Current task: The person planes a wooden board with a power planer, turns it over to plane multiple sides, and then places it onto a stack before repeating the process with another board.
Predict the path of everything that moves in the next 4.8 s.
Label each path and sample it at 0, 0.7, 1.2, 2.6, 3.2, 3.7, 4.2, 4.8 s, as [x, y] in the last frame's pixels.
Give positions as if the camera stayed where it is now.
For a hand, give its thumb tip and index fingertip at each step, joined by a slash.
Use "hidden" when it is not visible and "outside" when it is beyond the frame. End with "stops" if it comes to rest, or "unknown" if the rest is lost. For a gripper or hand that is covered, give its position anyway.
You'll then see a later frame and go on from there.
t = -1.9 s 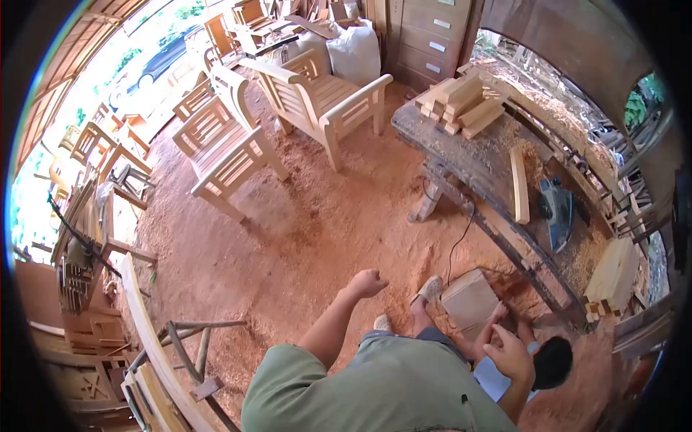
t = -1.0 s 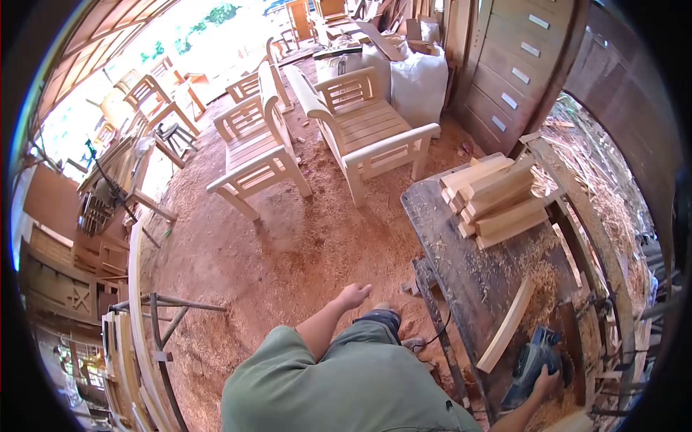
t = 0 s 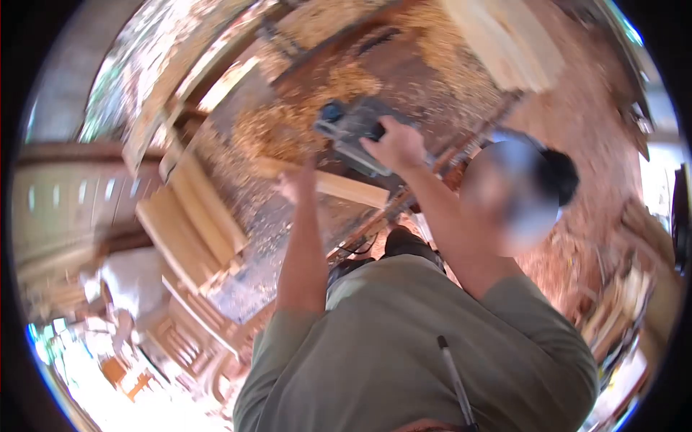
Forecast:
blue-grey electric power planer: [365, 134] [362, 148] [345, 224] [255, 208] [251, 207] [229, 199] [252, 195] [406, 190]
slightly curved pale wooden board: [327, 185] [295, 209] [280, 196] hidden hidden [287, 215] [268, 231] [263, 212]
left hand: [309, 162]/[281, 176] [259, 189]/[242, 197] [242, 172]/[238, 175] [208, 169]/[223, 174] [376, 225]/[355, 215] [384, 232]/[362, 219] [321, 266]/[324, 269] [309, 185]/[296, 186]
right hand: [364, 140]/[380, 124] [362, 126]/[368, 148] [358, 237]/[368, 245] [230, 204]/[254, 212] [221, 202]/[244, 209] [197, 195]/[220, 199] [231, 189]/[249, 193] [398, 171]/[404, 186]

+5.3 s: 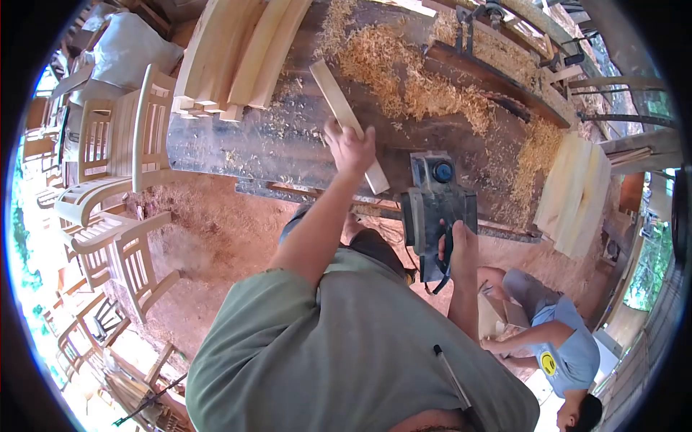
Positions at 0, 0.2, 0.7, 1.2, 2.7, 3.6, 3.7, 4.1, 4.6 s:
blue-grey electric power planer: [438, 214] [420, 217] [392, 200] [352, 130] [318, 63] [496, 251] [496, 256] [472, 248] [431, 228]
slightly curved pale wooden board: [348, 124] [352, 131] [342, 111] [320, 74] [356, 139] [372, 118] [373, 116] [380, 152] [367, 135]
left hand: [362, 135]/[352, 130] [327, 75]/[318, 64] [344, 58]/[322, 67] [350, 50]/[333, 58] [410, 206]/[417, 190] [397, 150]/[385, 144] [400, 148]/[390, 144] [374, 133]/[362, 124] [360, 79]/[333, 75]
right hand: [458, 219]/[442, 227] [437, 241]/[430, 250] [403, 223]/[402, 234] [361, 130]/[357, 148] [302, 31]/[313, 58] [514, 247]/[503, 254] [515, 253]/[503, 259] [493, 259]/[478, 262] [443, 245]/[438, 252]

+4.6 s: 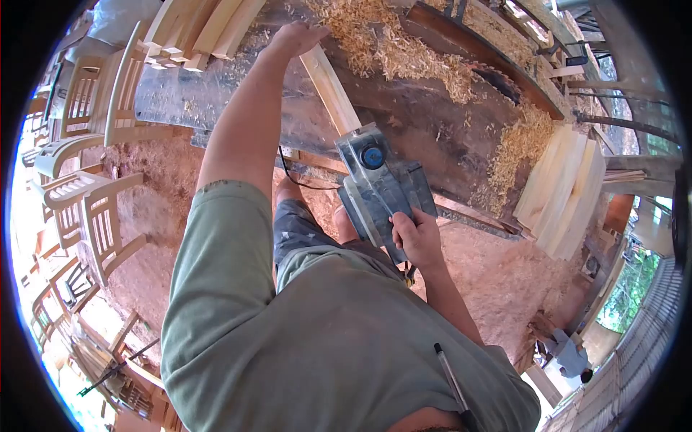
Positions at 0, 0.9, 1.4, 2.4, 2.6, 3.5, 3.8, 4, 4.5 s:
blue-grey electric power planer: [384, 192] [329, 81] [326, 72] [295, 21] [349, 69] [436, 116] [437, 115] [440, 123] [440, 123]
slightly curved pale wooden board: [331, 92] hidden hidden [328, 87] [297, 49] [314, 120] [304, 114] [325, 121] [495, 148]
left hand: [327, 31]/[304, 29] [322, 2]/[313, 20] [405, 205]/[410, 188] [401, 162]/[409, 147] [301, 169]/[296, 174] [318, 149]/[325, 131] [260, 178]/[330, 154] [287, 172]/[372, 177] [495, 239]/[483, 209]
right hand: [396, 213]/[392, 223] [319, 48]/[324, 76] [310, 35]/[318, 69] outside/[286, 6] [357, 51]/[357, 71] [462, 98]/[449, 116] [463, 105]/[478, 108] [463, 151]/[459, 136] [432, 293]/[451, 228]

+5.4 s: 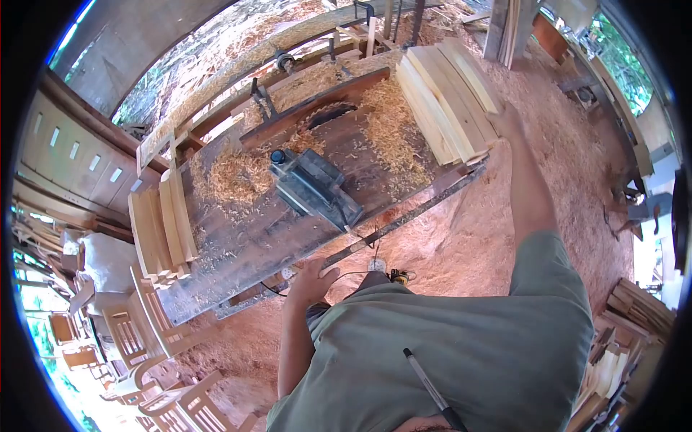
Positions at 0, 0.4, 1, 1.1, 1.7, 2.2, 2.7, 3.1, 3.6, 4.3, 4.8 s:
blue-grey electric power planer: [314, 187] [314, 187] [308, 186] [316, 185] [311, 185] [352, 216] [347, 263] [338, 263] [284, 241] [258, 234] [253, 233]
slightly curved pale wooden board: [171, 221] [171, 221] [169, 216] [171, 216] [184, 237] [273, 240] [276, 239] [270, 240] [246, 233] hidden hidden
left hand: [337, 271]/[325, 263] [307, 276]/[300, 267] [179, 238]/[174, 242] [181, 233]/[174, 239] [180, 255]/[196, 242] [276, 241]/[278, 254] [236, 220]/[226, 228] [233, 215]/[229, 232] [223, 212]/[226, 228] [192, 226]/[200, 233] [341, 278]/[331, 266]
right hand: [489, 114]/[501, 102] [491, 121]/[503, 108] [296, 188]/[304, 169] [297, 188]/[306, 179] [290, 188]/[295, 183] [337, 206]/[348, 223] [344, 275]/[355, 278] [331, 275]/[343, 276] [263, 243]/[273, 250] [225, 231]/[241, 241] [220, 231]/[236, 240]

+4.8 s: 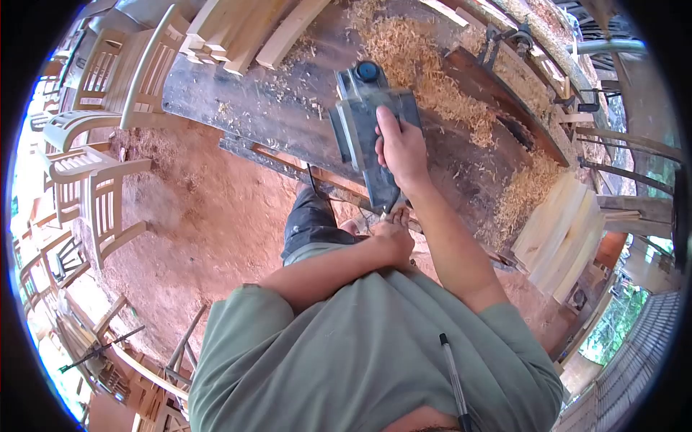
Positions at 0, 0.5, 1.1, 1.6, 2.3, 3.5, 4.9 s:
blue-grey electric power planer: [376, 130] [355, 99] [413, 245] [395, 199] [369, 132] [461, 237] [413, 206]
slightly curved pale wooden board: hidden [392, 193] [373, 150] [359, 114] [403, 208] [371, 145] [366, 113]
left hand: [403, 259]/[398, 234] [392, 250]/[393, 233] [379, 95]/[352, 79] [379, 81]/[352, 78] [391, 241]/[395, 232] [378, 206]/[371, 207] [385, 65]/[352, 67]
right hand: [380, 109]/[377, 134] [358, 70]/[355, 100] [426, 275]/[423, 275] [405, 217]/[403, 229] [368, 103]/[370, 133] [483, 232]/[471, 238] [420, 221]/[417, 230]

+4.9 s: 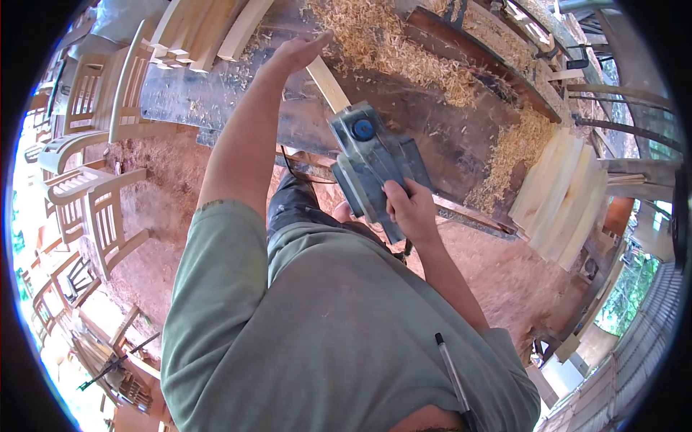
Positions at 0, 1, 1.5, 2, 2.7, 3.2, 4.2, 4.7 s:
blue-grey electric power planer: [378, 171] [339, 100] [309, 58] [393, 108] [452, 134] [453, 154] [375, 189] [354, 130]
slightly curved pale wooden board: [329, 86] [380, 179] [362, 149] [334, 117] [346, 117] [347, 119] [339, 100] [324, 65]
left hand: [334, 35]/[308, 45] [399, 235]/[402, 218] [393, 227]/[389, 207] [324, 189]/[319, 189] [371, 182]/[353, 186] [341, 148]/[323, 148] [352, 60]/[337, 44] [347, 40]/[326, 43]
right hand: [387, 185]/[387, 196] [332, 78]/[338, 109] [294, 24]/[306, 58] [414, 82]/[411, 104] [473, 120]/[464, 135] [469, 134]/[449, 148] [376, 213]/[376, 223] [355, 123]/[354, 149]

